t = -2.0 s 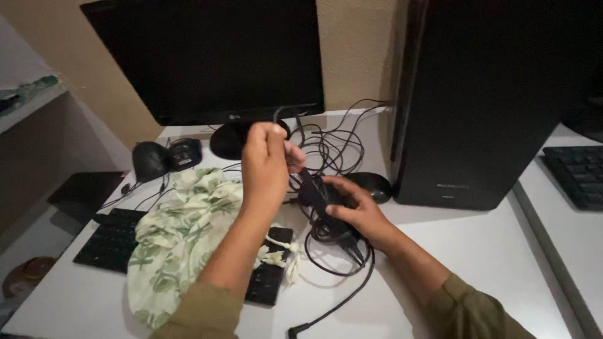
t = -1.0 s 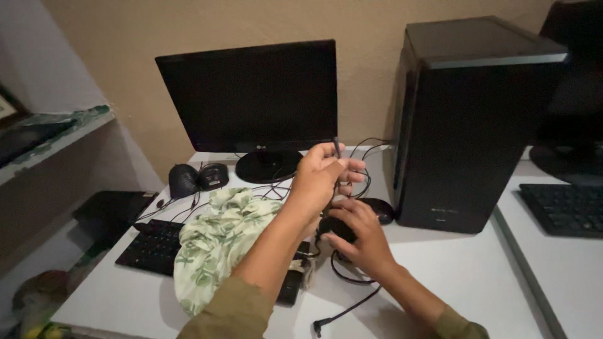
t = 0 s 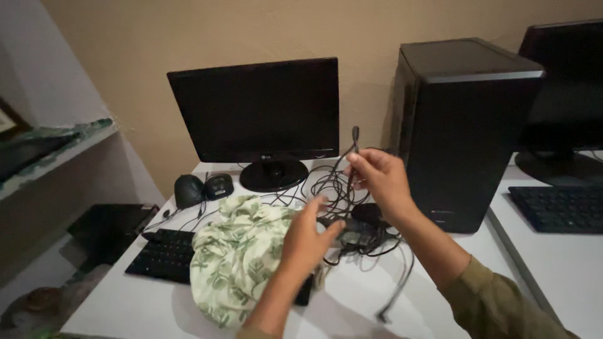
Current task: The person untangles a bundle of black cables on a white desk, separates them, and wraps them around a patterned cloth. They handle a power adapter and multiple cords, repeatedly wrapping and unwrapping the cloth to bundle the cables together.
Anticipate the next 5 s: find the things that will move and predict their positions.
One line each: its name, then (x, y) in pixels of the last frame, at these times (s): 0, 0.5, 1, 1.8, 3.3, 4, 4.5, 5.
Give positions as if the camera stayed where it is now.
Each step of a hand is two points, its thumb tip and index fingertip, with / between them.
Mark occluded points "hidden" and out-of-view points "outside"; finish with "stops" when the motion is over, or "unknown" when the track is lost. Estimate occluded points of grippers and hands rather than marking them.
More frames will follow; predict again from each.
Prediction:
black power adapter with cords: (351, 234) (353, 239) (337, 251) (343, 240) (343, 238) (356, 236) (355, 221) (354, 221)
left hand: (343, 222)/(325, 196) (339, 219)/(335, 211) (316, 171)/(322, 173) (336, 259)/(335, 248) (277, 254)/(273, 251) (346, 249)/(337, 220) (343, 227)/(331, 207) (345, 227)/(332, 209)
right hand: (352, 156)/(347, 162) (347, 142)/(343, 154) (332, 229)/(321, 223) (334, 210)/(330, 209) (353, 249)/(354, 224) (372, 215)/(370, 212) (371, 209)/(369, 209) (370, 206)/(371, 205)

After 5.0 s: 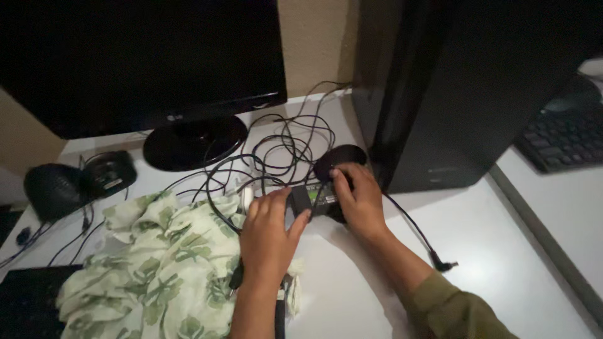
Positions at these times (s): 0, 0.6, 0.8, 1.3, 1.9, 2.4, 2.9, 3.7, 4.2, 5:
black power adapter with cords: (317, 198) (311, 186) (307, 188) (314, 190) (320, 193) (314, 191) (313, 192) (306, 197) (305, 202) (331, 159)
left hand: (306, 211)/(285, 187) (307, 200)/(289, 182) (301, 199)/(288, 184) (313, 210)/(289, 178) (305, 203)/(300, 178) (301, 196)/(297, 182) (288, 190)/(282, 186) (284, 195)/(276, 192) (288, 218)/(274, 190) (255, 180)/(240, 154)
right hand: (336, 173)/(335, 170) (321, 187)/(328, 170) (325, 181)/(330, 169) (337, 166)/(333, 160) (347, 162)/(347, 151) (334, 170)/(333, 163) (342, 161)/(338, 160) (316, 173)/(334, 148) (308, 223)/(311, 184) (319, 182)/(341, 155)

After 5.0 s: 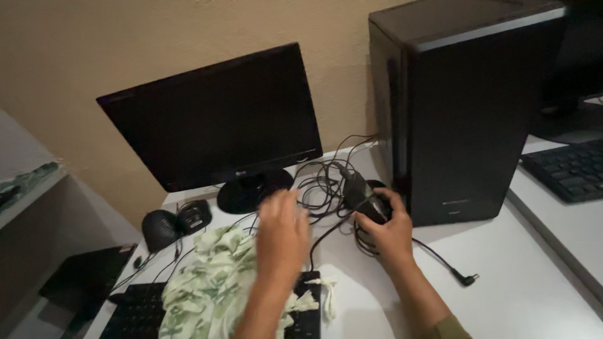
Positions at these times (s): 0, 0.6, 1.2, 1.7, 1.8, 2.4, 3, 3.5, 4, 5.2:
black power adapter with cords: (366, 199) (329, 229) (306, 224) (314, 228) (317, 229) (306, 235) (299, 235) (300, 236) (308, 234) (276, 275)
left hand: (304, 213)/(294, 195) (314, 217)/(315, 213) (269, 217)/(288, 207) (276, 212)/(294, 206) (277, 211)/(296, 206) (267, 211)/(286, 212) (251, 225)/(271, 216) (251, 226)/(275, 217) (261, 221)/(274, 217) (239, 243)/(227, 250)
right hand: (356, 217)/(375, 195) (348, 228)/(358, 202) (351, 222)/(353, 202) (381, 201)/(380, 193) (387, 194)/(387, 188) (390, 186)/(390, 188) (358, 240)/(360, 235) (354, 226)/(358, 223) (350, 234)/(353, 226) (349, 206)/(344, 204)

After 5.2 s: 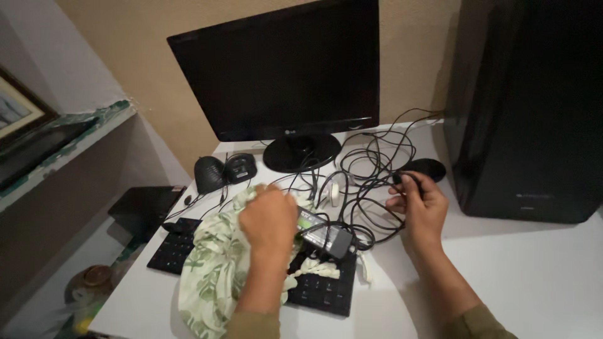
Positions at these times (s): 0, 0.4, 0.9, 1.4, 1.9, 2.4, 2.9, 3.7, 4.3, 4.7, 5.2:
black power adapter with cords: (318, 232) (315, 232) (322, 237) (323, 236) (332, 239) (331, 259) (335, 257) (325, 260) (314, 236) (313, 242) (320, 236)
left hand: (287, 195)/(275, 199) (368, 186)/(365, 181) (294, 165)/(302, 170) (351, 169)/(352, 171) (358, 191)/(354, 184) (355, 175)/(355, 168) (383, 197)/(375, 192) (336, 193)/(337, 184) (372, 233)/(355, 208) (347, 222)/(339, 221) (343, 274)/(346, 229)
right hand: (407, 178)/(402, 175) (407, 179)/(402, 173) (394, 182)/(391, 176) (395, 185)/(393, 167) (409, 168)/(393, 174) (373, 186)/(368, 165) (412, 183)/(421, 168) (357, 202)/(357, 184) (360, 186)/(365, 179) (413, 155)/(419, 150) (443, 198)/(441, 198)

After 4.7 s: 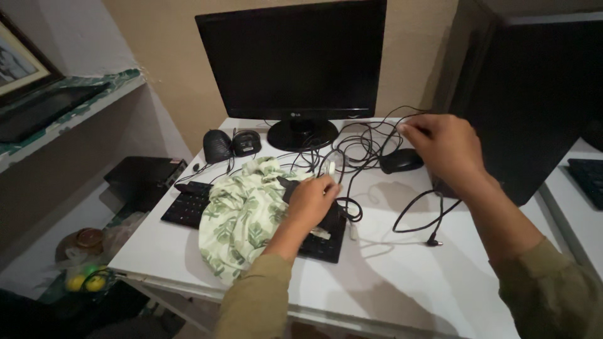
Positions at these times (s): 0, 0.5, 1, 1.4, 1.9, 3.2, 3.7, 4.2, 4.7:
black power adapter with cords: (313, 202) (317, 202) (326, 184) (324, 172) (330, 180) (298, 165) (266, 147) (247, 150) (252, 182)
left hand: (342, 189)/(335, 190) (335, 233)/(340, 196) (343, 214)/(343, 178) (342, 191)/(333, 156) (349, 199)/(336, 169) (298, 166)/(304, 158) (279, 152)/(279, 138) (256, 164)/(257, 142) (249, 186)/(255, 174)
right hand: (402, 131)/(407, 129) (423, 175)/(421, 175) (349, 215)/(347, 165) (355, 212)/(354, 208) (413, 152)/(415, 153) (370, 165)/(363, 146) (309, 182)/(310, 160) (271, 209)/(280, 175) (284, 171)/(291, 173)

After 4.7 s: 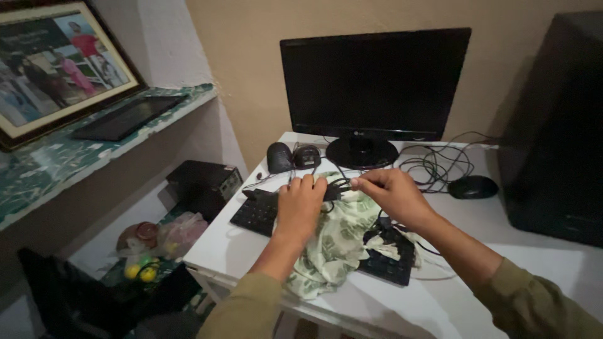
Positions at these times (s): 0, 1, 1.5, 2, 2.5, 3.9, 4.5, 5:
black power adapter with cords: (318, 191) (333, 222) (335, 214) (316, 170) (316, 183) (354, 146) (340, 169) (311, 150)
left hand: (314, 195)/(320, 184) (327, 239)/(314, 204) (322, 229)/(319, 206) (300, 192)/(294, 166) (298, 202)/(298, 175) (338, 172)/(329, 142) (308, 182)/(314, 160) (304, 176)/(287, 151)
right hand: (354, 184)/(357, 186) (421, 201)/(421, 203) (408, 207)/(405, 196) (343, 178)/(362, 145) (384, 148)/(382, 147) (357, 169)/(354, 169) (409, 133)/(409, 131) (423, 175)/(424, 180)

